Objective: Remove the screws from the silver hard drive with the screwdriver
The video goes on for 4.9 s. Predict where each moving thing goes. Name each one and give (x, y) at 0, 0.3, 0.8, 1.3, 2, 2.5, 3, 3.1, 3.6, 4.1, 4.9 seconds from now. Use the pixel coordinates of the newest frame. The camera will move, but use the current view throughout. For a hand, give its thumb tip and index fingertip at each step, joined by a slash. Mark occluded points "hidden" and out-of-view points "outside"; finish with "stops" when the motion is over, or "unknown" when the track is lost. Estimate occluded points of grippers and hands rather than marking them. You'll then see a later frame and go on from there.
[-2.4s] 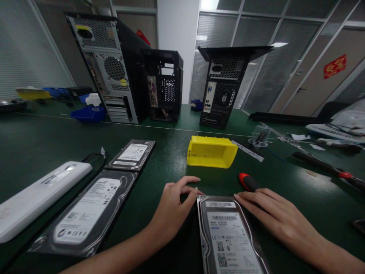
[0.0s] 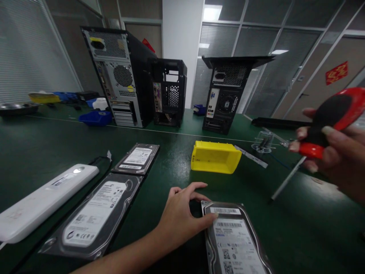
red and black screwdriver: (317, 139) (290, 155) (285, 160) (283, 161) (283, 161) (285, 163) (285, 165) (290, 162) (284, 163) (286, 167) (286, 166)
right hand: (322, 128)/(304, 121) (293, 150)/(290, 138) (289, 157)/(292, 138) (287, 159)/(289, 138) (286, 159)/(289, 136) (287, 159)/(293, 132) (283, 164)/(295, 148) (288, 162)/(301, 145) (283, 163)/(293, 149) (280, 168)/(296, 151) (279, 166)/(292, 149)

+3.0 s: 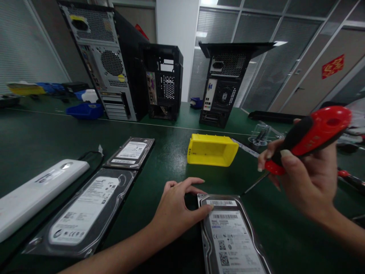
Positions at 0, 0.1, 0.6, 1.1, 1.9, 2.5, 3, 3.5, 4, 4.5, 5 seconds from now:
red and black screwdriver: (284, 156) (290, 153) (283, 154) (285, 158) (285, 157) (284, 157) (282, 156) (277, 151) (280, 150) (280, 152) (275, 155)
right hand: (282, 155)/(296, 138) (287, 153)/(302, 134) (282, 154)/(293, 139) (279, 160)/(296, 141) (277, 157)/(293, 139) (277, 159)/(290, 142) (277, 157)/(289, 142) (268, 149)/(268, 139) (264, 150)/(261, 145) (280, 142)/(270, 140) (271, 155)/(260, 140)

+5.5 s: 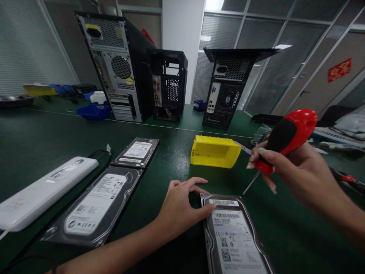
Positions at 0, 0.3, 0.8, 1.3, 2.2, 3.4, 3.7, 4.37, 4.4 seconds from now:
red and black screwdriver: (272, 154) (270, 153) (275, 154) (279, 156) (274, 153) (274, 152) (280, 153) (277, 152) (276, 152)
right hand: (260, 152)/(261, 145) (264, 149)/(259, 135) (262, 153)/(264, 142) (279, 149)/(269, 132) (267, 151)/(277, 132) (287, 139)/(272, 133) (280, 137)/(274, 139) (293, 133)/(280, 131) (296, 131)/(278, 129)

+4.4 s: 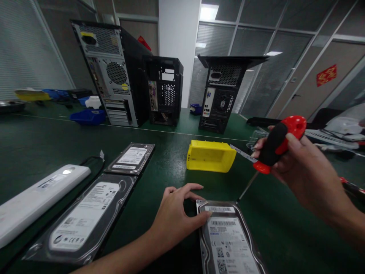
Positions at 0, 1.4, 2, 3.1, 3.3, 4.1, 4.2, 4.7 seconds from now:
red and black screwdriver: (268, 158) (278, 161) (276, 162) (273, 159) (269, 158) (265, 157) (265, 157) (269, 158)
left hand: (210, 215)/(203, 188) (210, 215)/(204, 189) (211, 215)/(204, 189) (211, 214)/(204, 190) (210, 209)/(205, 190) (206, 206)/(203, 190) stops
right hand: (285, 137)/(269, 135) (278, 144)/(276, 146) (284, 149)/(276, 142) (277, 146)/(270, 143) (284, 141)/(268, 132) (268, 147)/(268, 139) (273, 147)/(267, 141) (272, 146)/(270, 142)

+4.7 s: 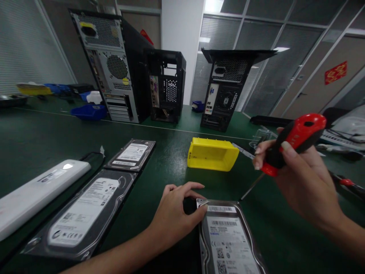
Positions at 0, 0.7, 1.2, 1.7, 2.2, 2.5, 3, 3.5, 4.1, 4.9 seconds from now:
red and black screwdriver: (277, 158) (289, 164) (285, 163) (299, 168) (293, 168) (296, 168) (306, 160) (294, 163) (293, 164) (287, 164)
left hand: (208, 206)/(205, 189) (208, 206)/(205, 187) (260, 227)/(245, 207) (243, 204)/(243, 203) (246, 205)/(243, 203) (246, 204)/(243, 203) (238, 199)/(241, 203) stops
right hand: (281, 145)/(279, 141) (283, 155)/(282, 141) (283, 155)/(277, 136) (304, 158)/(305, 139) (293, 159)/(294, 139) (302, 156)/(304, 138) (315, 143)/(306, 129) (299, 151)/(298, 133) (298, 151)/(293, 131) (282, 159)/(284, 139)

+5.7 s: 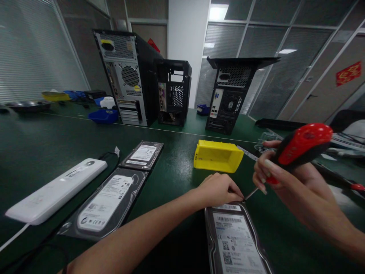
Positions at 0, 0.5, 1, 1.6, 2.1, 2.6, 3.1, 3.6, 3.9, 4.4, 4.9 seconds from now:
red and black screwdriver: (281, 165) (288, 176) (284, 161) (275, 157) (276, 159) (280, 161) (284, 165) (279, 167) (274, 165) stops
left hand: (241, 199)/(244, 201) (244, 199)/(243, 201) (244, 205)/(245, 204) (255, 208)/(246, 204) (244, 198)/(250, 194) (242, 196)/(251, 201) (244, 196)/(251, 198) (242, 196)/(249, 198) (242, 195)/(252, 198) (241, 199)/(251, 203) (241, 199)/(251, 203)
right hand: (268, 167)/(263, 147) (260, 179)/(268, 169) (285, 155)/(272, 149) (268, 159)/(295, 112) (285, 148)/(301, 107) (297, 144)/(294, 116) (301, 141)/(300, 114) (281, 145)/(300, 126) (287, 137)/(288, 122) (290, 138)/(294, 119) (278, 138)/(294, 121)

